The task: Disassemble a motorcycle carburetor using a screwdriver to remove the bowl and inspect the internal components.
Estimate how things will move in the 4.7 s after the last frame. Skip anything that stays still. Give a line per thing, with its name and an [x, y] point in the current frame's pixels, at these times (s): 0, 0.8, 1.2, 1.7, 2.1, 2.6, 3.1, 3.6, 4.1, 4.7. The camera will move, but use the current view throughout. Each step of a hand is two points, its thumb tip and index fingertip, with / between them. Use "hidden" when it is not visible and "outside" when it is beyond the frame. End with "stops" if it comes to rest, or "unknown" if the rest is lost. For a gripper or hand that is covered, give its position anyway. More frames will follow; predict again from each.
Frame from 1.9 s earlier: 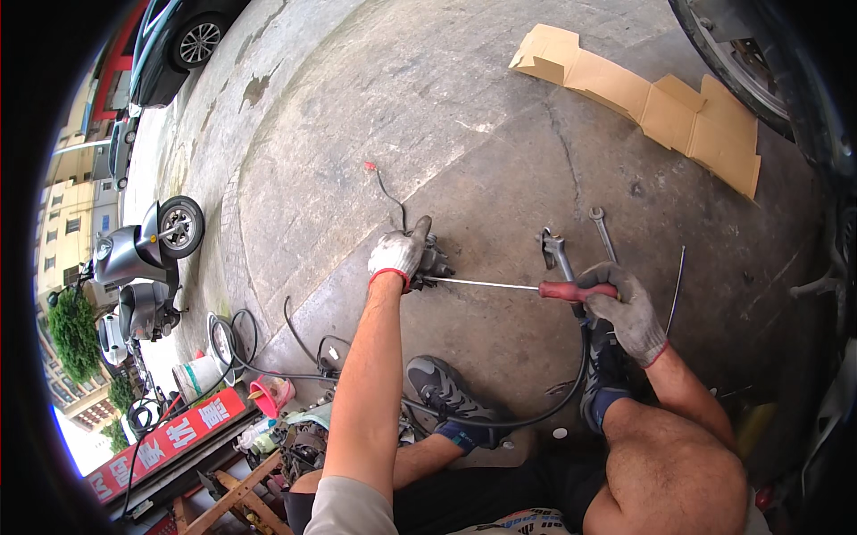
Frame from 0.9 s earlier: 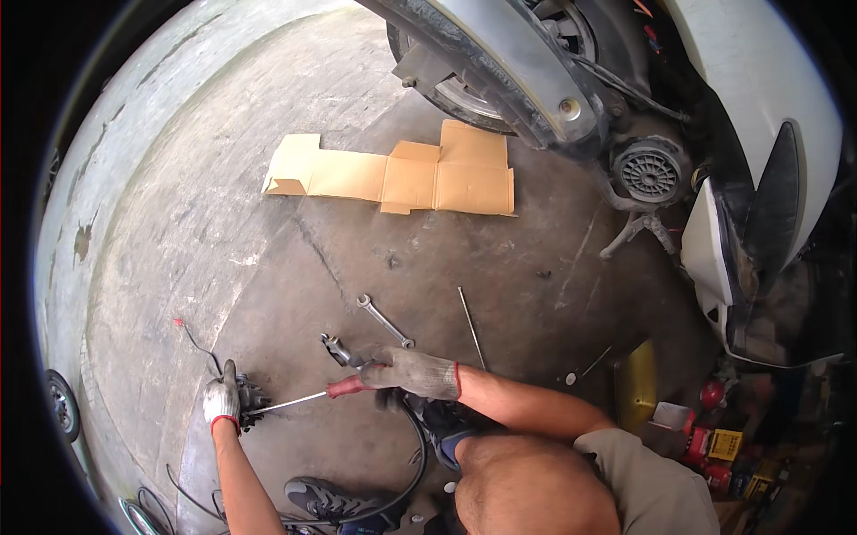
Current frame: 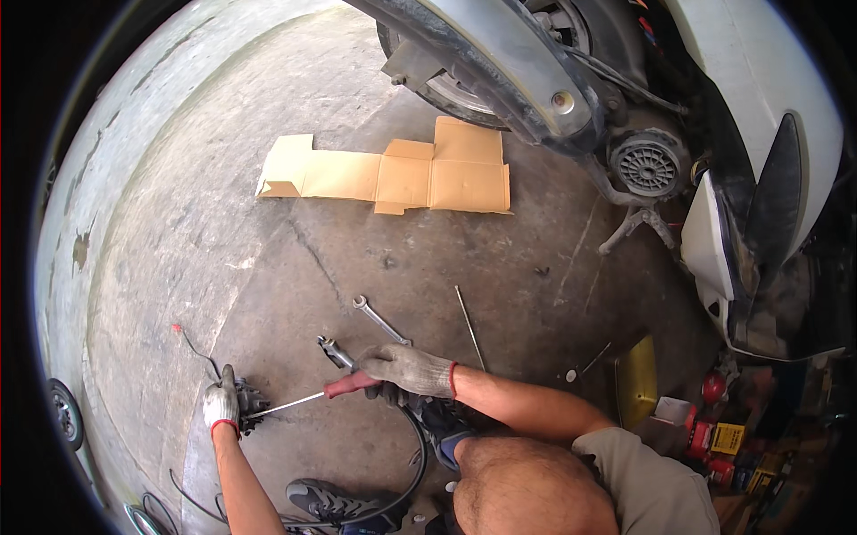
red-handled screwdriver: [327, 392] [321, 388] [327, 390] [324, 391] [324, 390] [326, 389] [321, 387] [323, 388] [325, 385] [342, 383]
right hand: [363, 380]/[354, 376] [360, 379]/[343, 369] [367, 381]/[355, 364] [358, 375]/[353, 371] [359, 379]/[348, 364] [363, 374]/[355, 367] [357, 371]/[346, 352] [367, 369]/[352, 340] [370, 370]/[353, 343] [392, 376]/[375, 357]

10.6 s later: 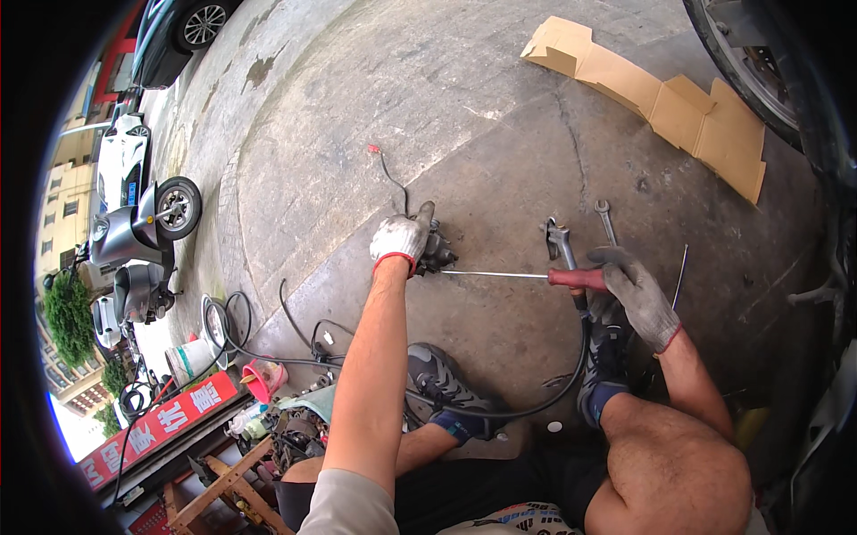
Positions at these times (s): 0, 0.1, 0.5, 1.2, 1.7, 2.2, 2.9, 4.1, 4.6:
red-handled screwdriver: [549, 277] [550, 278] [550, 276] [622, 234] stops
carburetor body with wire: [432, 250] [432, 250] [431, 252] [433, 255] [457, 261] [457, 259] [463, 256] [450, 258] [441, 263]
metal carburetor float bowl: [445, 253] [445, 253] [444, 255] [448, 257] [471, 257] [476, 244] [490, 243] [516, 243] [515, 244]
right hand: [601, 285]/[596, 260] [600, 288]/[595, 260] [599, 297]/[598, 293] [645, 260]/[641, 250] [496, 278]/[502, 263] [499, 259]/[504, 251] [501, 260]/[498, 257] [525, 262]/[517, 269] [525, 262]/[519, 270]

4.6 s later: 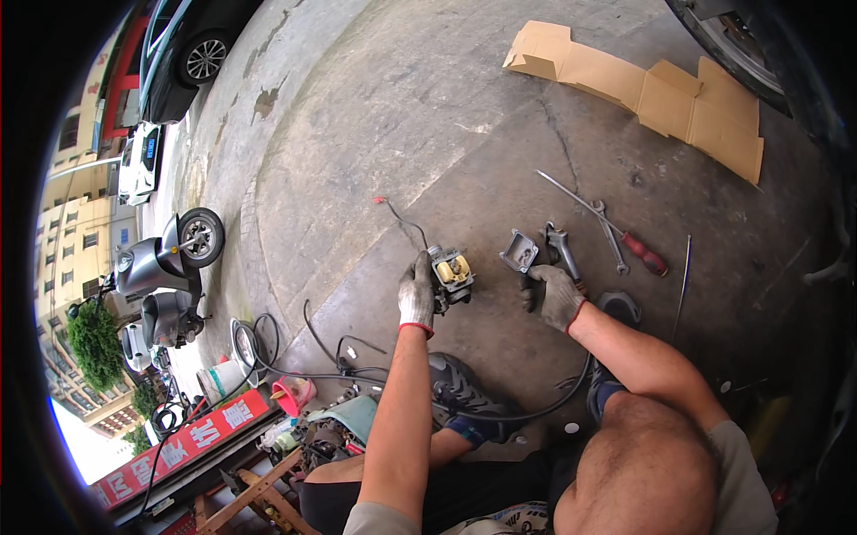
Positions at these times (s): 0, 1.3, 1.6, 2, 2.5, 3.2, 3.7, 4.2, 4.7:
metal carburetor float bowl: [520, 251] [523, 254] [517, 255] [518, 257] [511, 263] [528, 216] [549, 194] [555, 188] [535, 204]
left hand: [421, 251]/[434, 260] [495, 258]/[482, 224] [528, 282]/[495, 237] [531, 276]/[499, 245] [524, 280]/[489, 252] [525, 270]/[491, 240] [527, 272]/[511, 244] [537, 265]/[533, 235] [545, 227]/[518, 180]
right hand: [530, 268]/[525, 277] [537, 273]/[537, 274] [537, 275]/[528, 276] [538, 275]/[528, 280] [540, 272]/[532, 278] [543, 215]/[542, 196] [561, 190]/[563, 176] [567, 182]/[573, 172] [549, 199]/[547, 200]

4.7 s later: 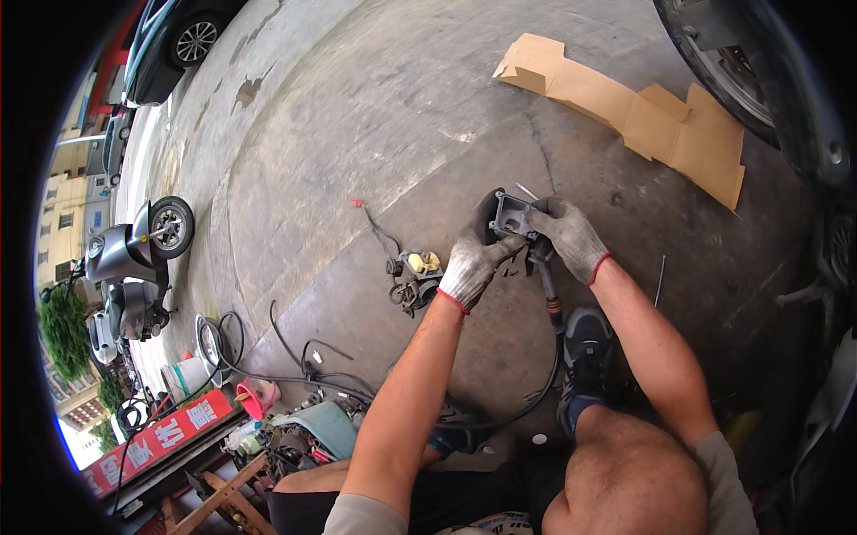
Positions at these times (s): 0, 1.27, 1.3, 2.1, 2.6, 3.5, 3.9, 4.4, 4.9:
metal carburetor float bowl: [514, 217] [432, 208] [432, 210] [422, 217] [433, 213] [477, 234] [493, 240] [498, 245] [499, 248]
air blow gun with hose: [542, 265] [549, 230] [545, 222] [474, 201] [468, 208] [561, 209] [568, 208] stops
left hand: [524, 241]/[499, 192] [444, 227]/[412, 180] [446, 227]/[412, 182] [437, 232]/[412, 198] [450, 231]/[423, 189] [496, 264]/[464, 201] [514, 274]/[475, 207] [518, 280]/[480, 215] [517, 282]/[481, 217]
right hand: [529, 213]/[526, 214] [538, 242]/[546, 221] [537, 232]/[546, 210] [465, 211]/[466, 205] [458, 223]/[463, 207] [550, 208]/[560, 185] [508, 246]/[512, 227] [491, 266]/[506, 228] [496, 248]/[499, 227]

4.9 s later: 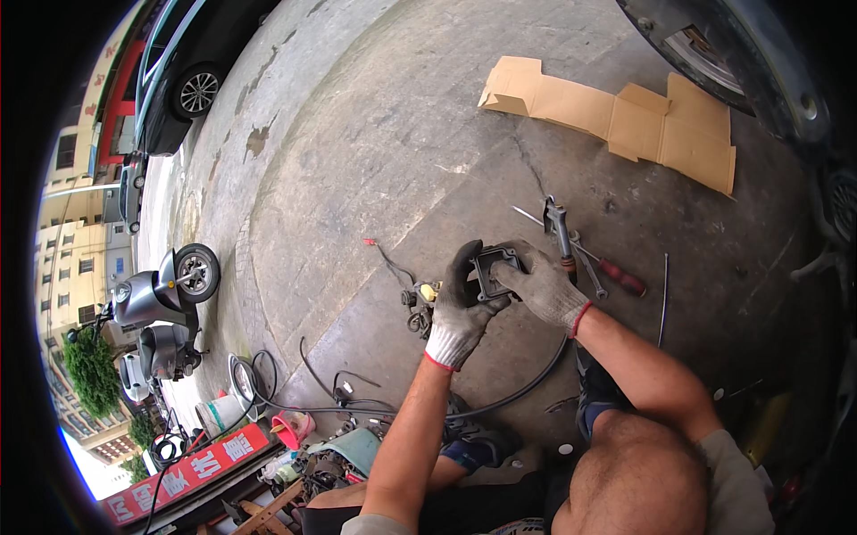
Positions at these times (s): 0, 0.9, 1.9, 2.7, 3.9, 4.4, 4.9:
red-handled screwdriver: [597, 261] [597, 261] [597, 261] [597, 261] [597, 261] [597, 261] [650, 317]
metal carburetor float bowl: [497, 272] [495, 271] [496, 268] [496, 270] [504, 282] [506, 304] [512, 305]
left hand: [516, 301]/[476, 244] [499, 287]/[488, 263] [475, 284]/[475, 268] [478, 286]/[479, 274] [486, 288]/[494, 272] [492, 307]/[493, 294] [499, 314]/[494, 299]
right hand: [494, 272]/[497, 251] [512, 276]/[511, 253] [510, 277]/[511, 258] [510, 273]/[511, 259] [518, 280]/[515, 275] [601, 262]/[608, 248] [649, 313]/[644, 293]

